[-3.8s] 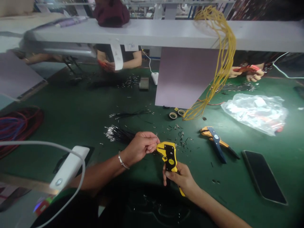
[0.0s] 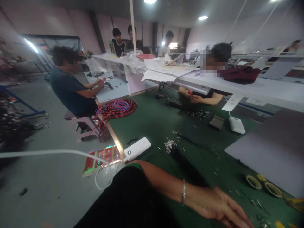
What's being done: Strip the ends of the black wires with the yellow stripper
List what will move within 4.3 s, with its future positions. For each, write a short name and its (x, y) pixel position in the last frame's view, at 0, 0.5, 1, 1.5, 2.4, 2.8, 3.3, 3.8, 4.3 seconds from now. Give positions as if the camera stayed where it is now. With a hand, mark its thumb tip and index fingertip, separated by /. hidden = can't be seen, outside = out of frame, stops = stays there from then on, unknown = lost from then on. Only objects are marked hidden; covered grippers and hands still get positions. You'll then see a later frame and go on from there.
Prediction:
short black wire: hidden hidden hidden (248, 227) (239, 216) (238, 225) (238, 227) (236, 227) (222, 221)

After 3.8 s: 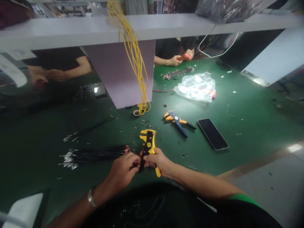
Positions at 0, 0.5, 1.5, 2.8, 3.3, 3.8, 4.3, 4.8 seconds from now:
yellow and black wire stripper: (149, 146) (153, 144) (153, 117) (135, 121) (142, 121) (157, 132) (154, 136) (154, 137)
short black wire: (139, 162) (134, 170) (134, 161) (113, 146) (113, 139) (116, 130) (120, 132) (121, 133)
left hand: (136, 166)/(139, 165) (138, 165)/(136, 166) (135, 163)/(133, 163) (114, 147)/(113, 148) (114, 143)/(112, 144) (117, 135)/(116, 135) (118, 134)/(121, 134) (118, 135)/(121, 135)
right hand: (144, 159)/(142, 155) (148, 157)/(147, 152) (152, 128)/(150, 126) (131, 130)/(131, 128) (138, 130)/(137, 128) (151, 141)/(150, 138) (149, 146)/(148, 142) (149, 146)/(148, 144)

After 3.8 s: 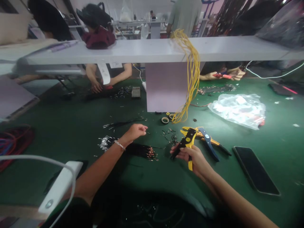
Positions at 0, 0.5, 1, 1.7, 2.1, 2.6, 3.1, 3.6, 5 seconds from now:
yellow and black wire stripper: (188, 142) (184, 145) (184, 146) (184, 146) (184, 145) (184, 145) (184, 145) (187, 144) (173, 160)
short black wire: (146, 129) (148, 132) (148, 133) (150, 118) (152, 117) (149, 117) (156, 127) (168, 130) (153, 156)
left hand: (146, 134)/(145, 133) (146, 133)/(148, 134) (146, 133)/(148, 134) (150, 121)/(151, 120) (151, 118)/(153, 118) (149, 117)/(151, 117) (157, 126)/(158, 125) (166, 132)/(166, 131) (156, 153)/(154, 151)
right hand: (180, 149)/(178, 146) (177, 153)/(175, 150) (177, 154)/(175, 151) (176, 154)/(175, 151) (177, 153)/(175, 150) (177, 153)/(175, 150) (177, 153)/(175, 150) (179, 152)/(177, 149) (171, 177)/(163, 167)

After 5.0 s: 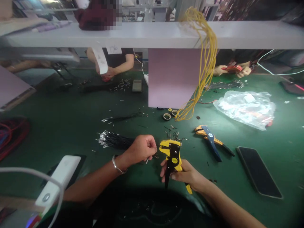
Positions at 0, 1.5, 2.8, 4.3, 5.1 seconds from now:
yellow and black wire stripper: (174, 160) (176, 161) (176, 158) (173, 160) (170, 165)
short black wire: (153, 155) (153, 155) (159, 143) (155, 136) (155, 141)
left hand: (156, 151)/(155, 150) (155, 153)/(155, 152) (158, 144)/(157, 144) (154, 138)/(155, 138) (154, 144)/(156, 144)
right hand: (171, 178)/(164, 166) (170, 173)/(168, 173) (171, 170)/(170, 170) (168, 173)/(165, 173) (171, 182)/(164, 167)

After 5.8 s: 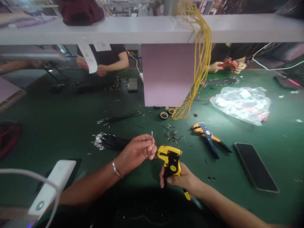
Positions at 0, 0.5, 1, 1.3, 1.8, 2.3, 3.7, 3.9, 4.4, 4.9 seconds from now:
yellow and black wire stripper: (173, 166) (173, 165) (173, 165) (173, 166) (170, 164) (171, 164) (171, 160) (170, 164) (170, 162) (167, 165)
short black wire: (153, 139) (154, 140) (154, 140) (154, 140) (153, 145) (155, 147) (149, 139) stops
left hand: (153, 143)/(154, 143) (154, 143)/(154, 143) (154, 143)/(155, 143) (154, 143)/(154, 143) (155, 149)/(154, 147) (154, 150)/(153, 148) (150, 140)/(149, 141) stops
right hand: (166, 182)/(163, 179) (165, 182)/(164, 178) (164, 181)/(166, 178) (164, 180)/(166, 178) (162, 176)/(164, 177) (162, 176)/(165, 177) (164, 173)/(164, 171) (162, 178)/(162, 175) (163, 177)/(163, 176) (161, 171)/(175, 183)

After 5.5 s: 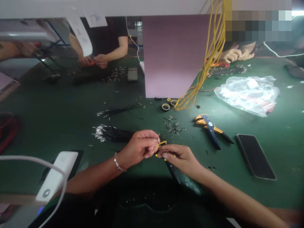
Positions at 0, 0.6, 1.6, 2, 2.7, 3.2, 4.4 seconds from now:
short black wire: (158, 141) (163, 149) (162, 144) (164, 148) (168, 158) (167, 150) (168, 154)
left hand: (159, 142)/(158, 141) (164, 150)/(164, 149) (163, 146)/(161, 145) (165, 149)/(163, 149) (170, 160)/(166, 160) (168, 148)/(165, 149) (171, 155)/(167, 156)
right hand: (163, 154)/(158, 154) (166, 157)/(161, 162) (166, 153)/(163, 157) (165, 157)/(164, 164) (166, 157)/(173, 164) (170, 159)/(171, 164) (169, 155)/(173, 160)

